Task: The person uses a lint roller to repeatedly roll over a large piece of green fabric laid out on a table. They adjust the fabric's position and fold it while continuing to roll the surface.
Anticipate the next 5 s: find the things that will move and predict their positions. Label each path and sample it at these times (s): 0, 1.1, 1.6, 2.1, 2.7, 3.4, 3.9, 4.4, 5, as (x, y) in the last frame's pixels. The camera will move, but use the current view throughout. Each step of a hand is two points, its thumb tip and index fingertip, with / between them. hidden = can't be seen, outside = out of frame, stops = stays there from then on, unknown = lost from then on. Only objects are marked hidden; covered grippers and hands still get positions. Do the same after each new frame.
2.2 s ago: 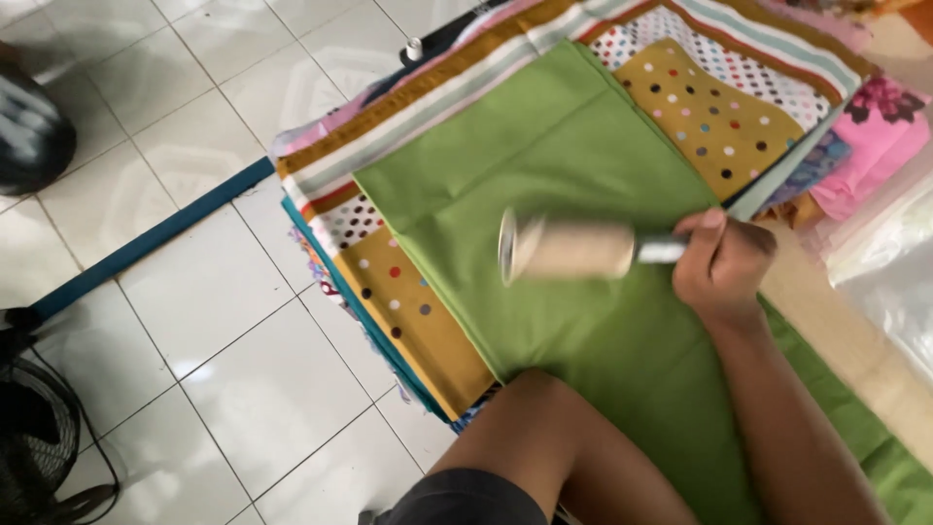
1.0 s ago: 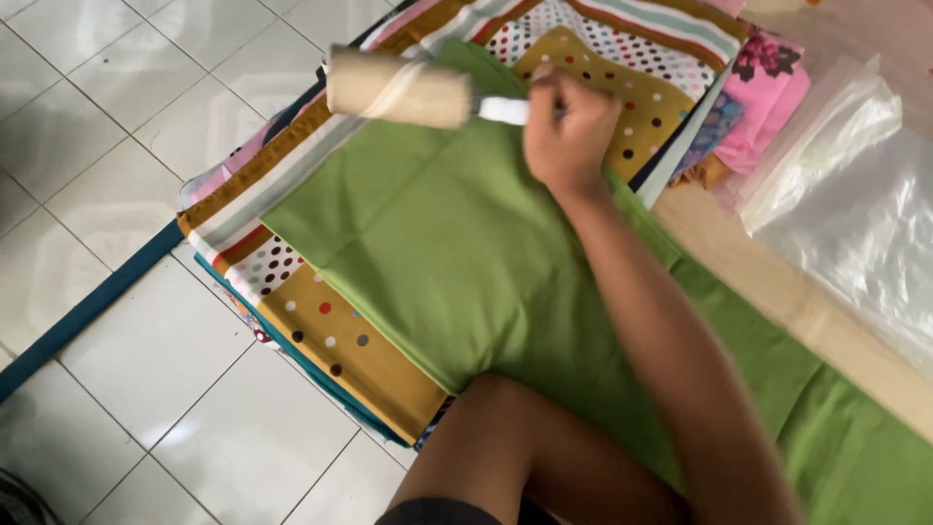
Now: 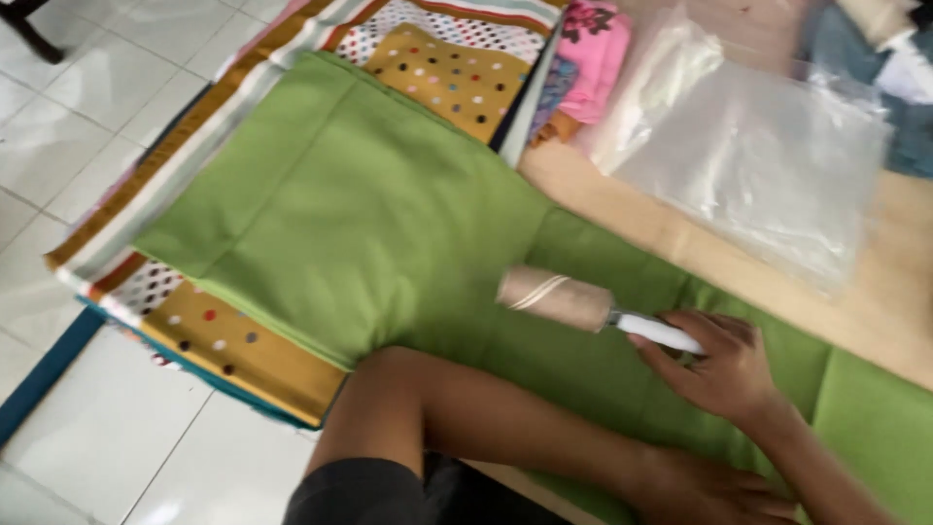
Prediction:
lint roller with white handle: (586, 309) (615, 305) (618, 307) (622, 304) (637, 265) (639, 283) (635, 291) (627, 293) (672, 311)
right hand: (635, 339)/(653, 326) (675, 338)/(690, 340) (675, 335)/(698, 345) (679, 336)/(696, 334) (686, 313)/(703, 303) (697, 326)/(708, 321) (692, 327)/(715, 351) (686, 324)/(709, 344) (762, 307)/(785, 356)

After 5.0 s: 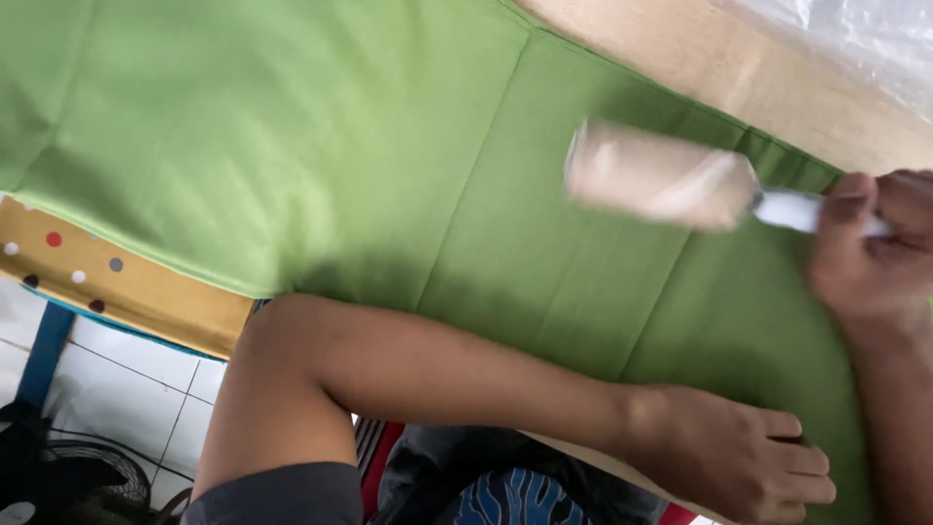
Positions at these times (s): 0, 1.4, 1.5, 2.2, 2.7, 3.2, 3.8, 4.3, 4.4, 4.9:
lint roller with white handle: (703, 190) (676, 125) (639, 188) outside (566, 43) (611, 179) (618, 88) (592, 180) (594, 182) (577, 178)
right hand: (850, 180)/(866, 253) (748, 205)/(767, 211) (706, 242)/(737, 214) (657, 81)/(697, 86) (643, 113)/(679, 90) (756, 96)/(741, 175) (769, 87)/(726, 149) (733, 103)/(723, 169) (734, 105)/(726, 171) (723, 103)/(716, 168)

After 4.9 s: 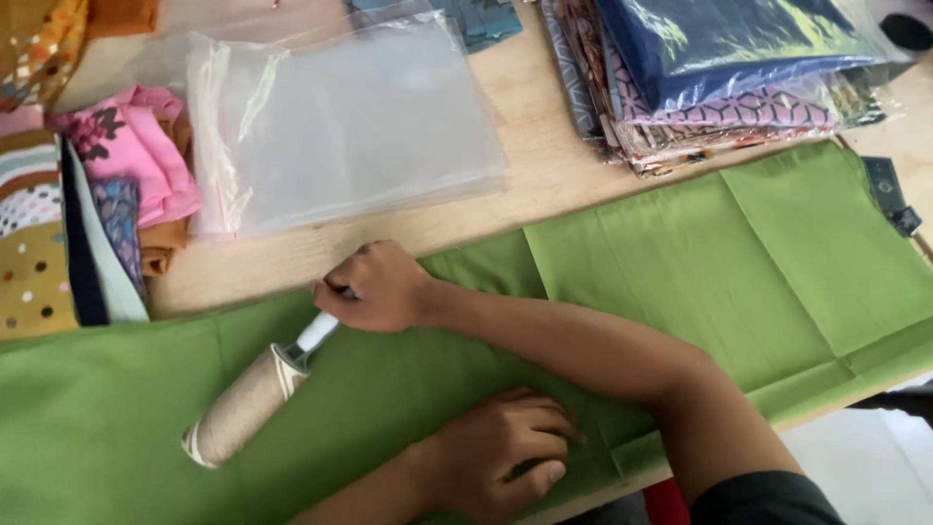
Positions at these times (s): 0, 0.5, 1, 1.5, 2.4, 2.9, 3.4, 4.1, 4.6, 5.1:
lint roller with white handle: (268, 384) (255, 310) (242, 291) (233, 296) (267, 282) (251, 271) (268, 285) (300, 360) (270, 339) (233, 303)
left hand: (560, 469)/(561, 468) (474, 453)/(510, 441) (501, 489)/(479, 441) (416, 439)/(401, 343) (554, 496)/(539, 484) unknown
right hand: (319, 285)/(358, 307) (330, 246)/(349, 287) (330, 241)/(375, 276) (321, 242)/(371, 274) (335, 235)/(352, 273) (327, 242)/(363, 275) (333, 248)/(375, 280) (332, 274)/(374, 303) (328, 271)/(371, 298) (290, 316)/(322, 284)

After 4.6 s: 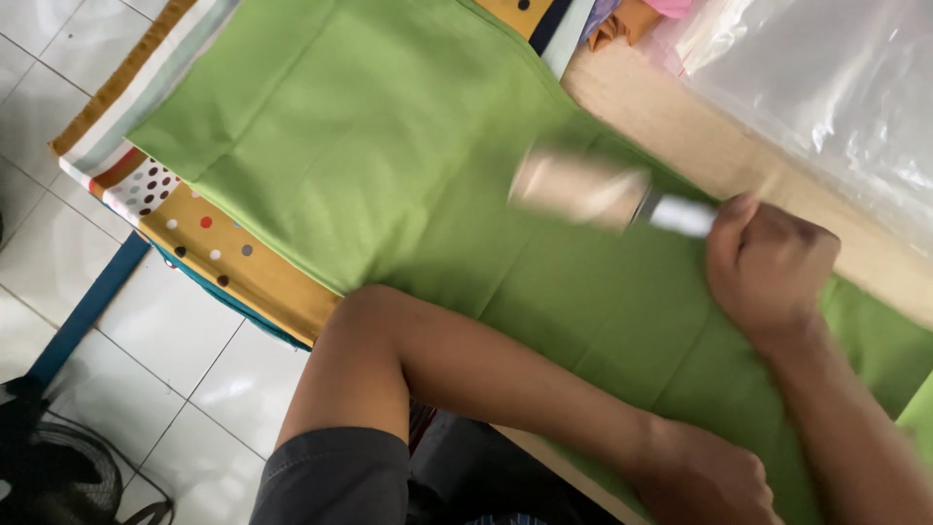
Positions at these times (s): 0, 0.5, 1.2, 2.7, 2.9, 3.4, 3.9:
lint roller with white handle: (612, 198) (637, 145) (622, 174) (597, 316) (578, 333) (547, 404) (537, 466)
left hand: outside outside outside (600, 162)/(584, 133) (601, 142)/(582, 121) (607, 137)/(596, 117) (610, 137)/(588, 129)
right hand: (745, 199)/(741, 258) (679, 206)/(719, 203) (691, 220)/(704, 225) (654, 374)/(697, 366) (635, 403)/(673, 400) (616, 434)/(655, 416) (624, 495)/(652, 463)

